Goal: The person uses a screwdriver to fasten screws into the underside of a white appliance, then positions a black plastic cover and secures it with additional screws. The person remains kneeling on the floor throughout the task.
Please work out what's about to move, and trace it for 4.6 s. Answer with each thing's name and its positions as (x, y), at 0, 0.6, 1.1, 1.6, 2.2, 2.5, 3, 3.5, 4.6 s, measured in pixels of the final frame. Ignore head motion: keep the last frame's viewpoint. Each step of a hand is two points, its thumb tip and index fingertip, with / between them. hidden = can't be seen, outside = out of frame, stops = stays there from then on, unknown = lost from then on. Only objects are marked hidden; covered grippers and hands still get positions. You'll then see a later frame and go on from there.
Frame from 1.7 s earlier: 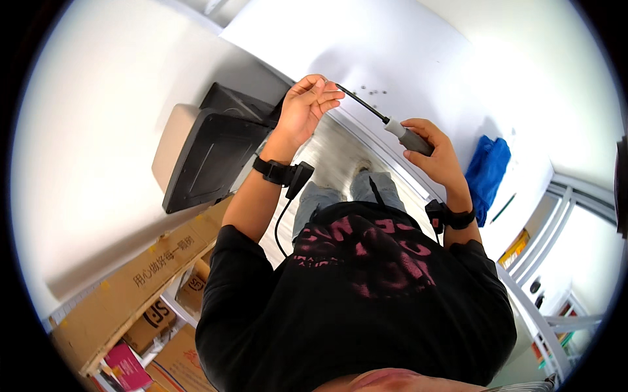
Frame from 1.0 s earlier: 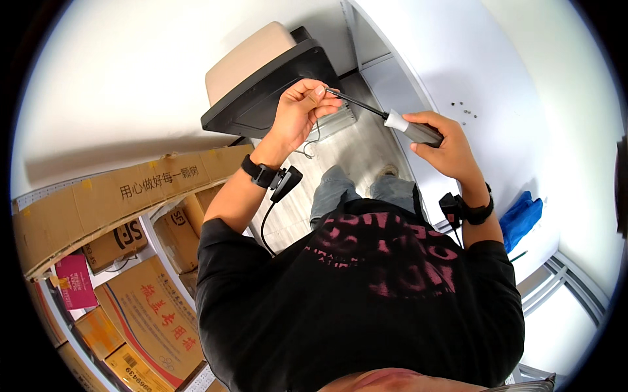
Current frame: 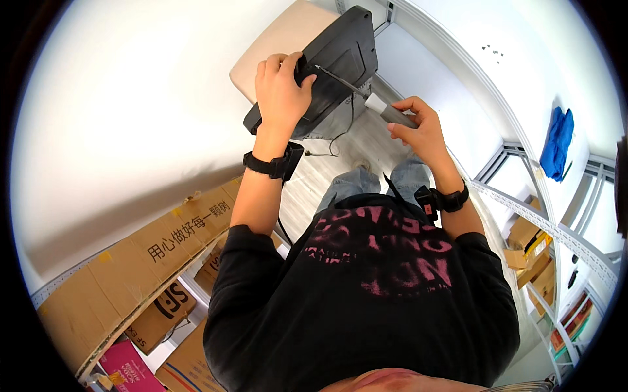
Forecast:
gray-handled screwdriver: (374, 102) (366, 96) (360, 98) (359, 98) (360, 94) (360, 94) (361, 98) (484, 113) (532, 89)
left hand: (308, 76)/(301, 57) (308, 73)/(304, 57) (309, 71)/(304, 56) (307, 71)/(302, 57) (306, 72)/(300, 56) (307, 71)/(301, 55) (305, 72)/(299, 56) (430, 320)/(465, 280) (490, 67)/(490, 61)
right hand: (391, 125)/(394, 108) (387, 116)/(394, 98) (384, 118)/(399, 103) (387, 121)/(401, 102) (394, 117)/(411, 102) (391, 117)/(413, 99) (403, 106)/(393, 106) (514, 140)/(500, 134) (546, 112)/(536, 103)

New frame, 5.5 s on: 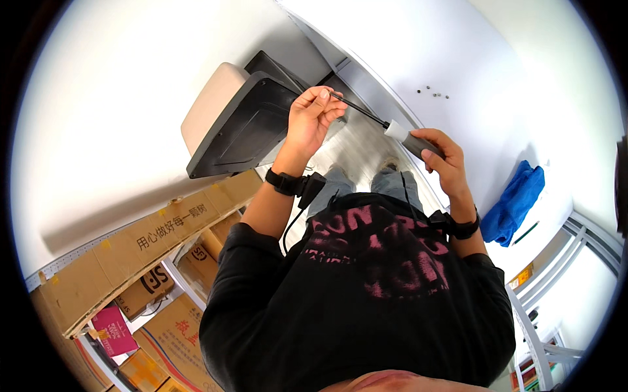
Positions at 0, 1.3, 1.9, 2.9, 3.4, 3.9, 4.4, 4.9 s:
gray-handled screwdriver: (394, 130) (306, 119) (305, 112) (306, 109) (302, 110) (297, 112) (320, 117) (437, 144)
left hand: (321, 91)/(331, 92) (268, 85)/(263, 66) (268, 84)/(264, 68) (269, 84)/(264, 67) (269, 84)/(264, 67) (269, 84)/(264, 67) (267, 84)/(262, 67) (349, 79)/(351, 63)
right hand: (424, 153)/(416, 137) (322, 142)/(324, 125) (325, 134)/(342, 119) (325, 133)/(348, 118) (322, 136)/(342, 125) (313, 135)/(335, 138) (353, 132)/(348, 151) (454, 180)/(436, 169)

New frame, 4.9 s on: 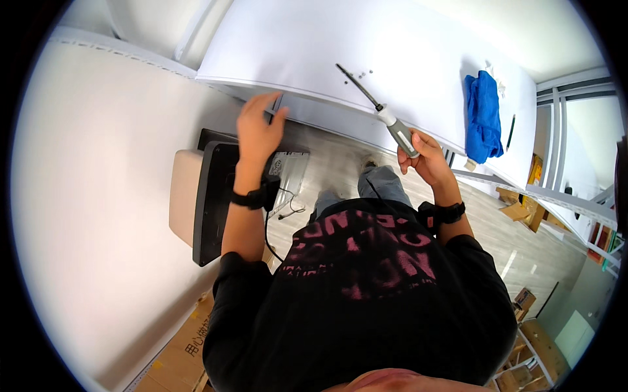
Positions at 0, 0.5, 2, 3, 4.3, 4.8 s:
gray-handled screwdriver: (385, 115) (417, 94) (302, 205) (248, 263) (239, 266) (236, 271)
small metal screw: (360, 76) hidden (241, 217) (205, 257) hidden hidden
left hand: (283, 108)/(277, 94) (356, 83)/(355, 75) (238, 217)/(240, 211) (210, 251)/(195, 247) stops
right hand: (417, 133)/(398, 135) (436, 116)/(426, 116) (331, 210)/(323, 195) (267, 271)/(264, 263) (261, 276)/(264, 261) (258, 281)/(261, 264)

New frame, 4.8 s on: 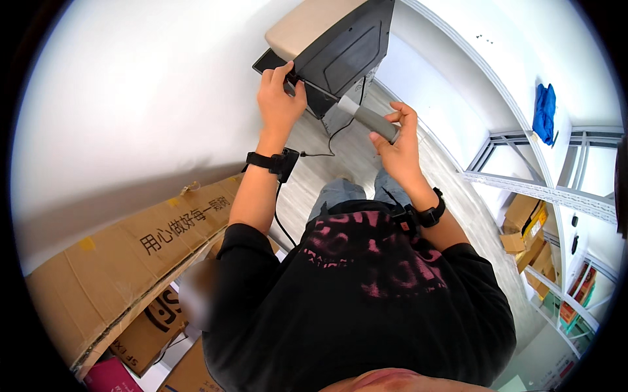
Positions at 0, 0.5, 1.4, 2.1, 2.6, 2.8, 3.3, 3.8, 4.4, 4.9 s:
gray-handled screwdriver: (346, 105) (342, 108) (354, 112) (486, 87) (497, 79) (496, 76) (477, 49) (439, 76) (406, 98) (400, 86)
small metal screw: (477, 36) (477, 36) (477, 36) (477, 36) (472, 38) (473, 35) (446, 9) (396, 57) (381, 65) (381, 57)
left hand: (297, 82)/(292, 64) (296, 81)/(291, 64) (293, 82)/(287, 64) (443, 41)/(444, 36) (468, 40)/(468, 36) (468, 33)/(467, 34) (435, 7)/(440, 11) (388, 59)/(392, 60) (379, 66)/(376, 67) (372, 61)/(373, 63)
right hand: (377, 123)/(390, 106) (365, 131)/(375, 115) (378, 123)/(373, 118) (496, 104)/(492, 96) (507, 95)/(502, 87) (506, 93)/(503, 84) (491, 68)/(487, 55) (457, 88)/(449, 78) (414, 111)/(415, 106) (410, 99)/(411, 95)

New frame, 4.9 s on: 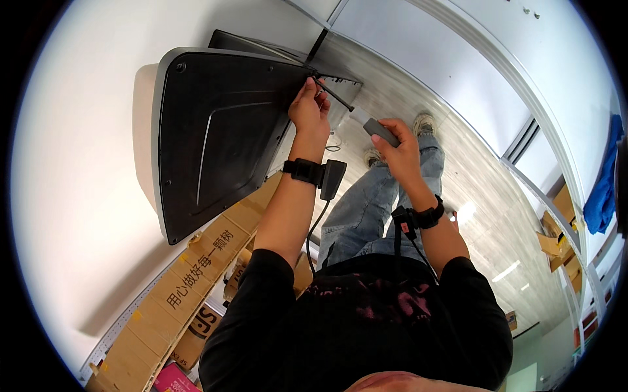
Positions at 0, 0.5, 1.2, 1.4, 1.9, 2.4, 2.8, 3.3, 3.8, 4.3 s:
gray-handled screwdriver: (358, 115) (356, 105) (358, 102) (358, 101) (358, 104) (356, 107) (369, 110) (483, 123) (562, 129) (505, 76)
left hand: (309, 79)/(314, 78) (311, 80)/(314, 77) (316, 76)/(325, 73) (317, 76)/(325, 73) (318, 78)/(324, 75) (321, 80)/(324, 75) (328, 82)/(331, 75) (437, 46)/(437, 31) (491, 3)/outside outside
right hand: (374, 137)/(379, 125) (373, 128)/(381, 110) (387, 121)/(396, 109) (389, 118)/(400, 104) (385, 126)/(396, 112) (382, 122)/(385, 117) (392, 132)/(394, 129) (487, 161)/(483, 138) (559, 162)/(556, 142) (523, 125)/(520, 82)

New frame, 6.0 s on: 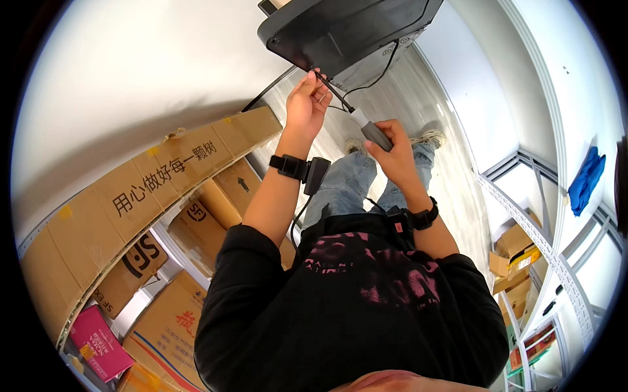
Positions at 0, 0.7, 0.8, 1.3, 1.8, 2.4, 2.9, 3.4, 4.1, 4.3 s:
gray-handled screwdriver: (358, 117) (352, 107) (353, 107) (350, 110) (351, 107) (350, 103) (348, 104) (412, 115) (562, 137) (563, 137)
left hand: (309, 74)/(317, 73) (312, 74)/(301, 67) (317, 70)/(301, 58) (313, 67)/(299, 57) (314, 65)/(300, 49) (314, 64)/(300, 49) (314, 65)/(299, 51) (324, 79)/(294, 61) (556, 67)/(557, 58) (552, 66)/(553, 61)
right hand: (367, 143)/(376, 128) (364, 133)/(374, 116) (364, 135)/(377, 115) (364, 133)/(380, 116) (377, 127)/(389, 116) (366, 133)/(386, 119) (375, 128)/(374, 120) (435, 144)/(423, 134) (561, 162)/(556, 151) (564, 162)/(559, 151)

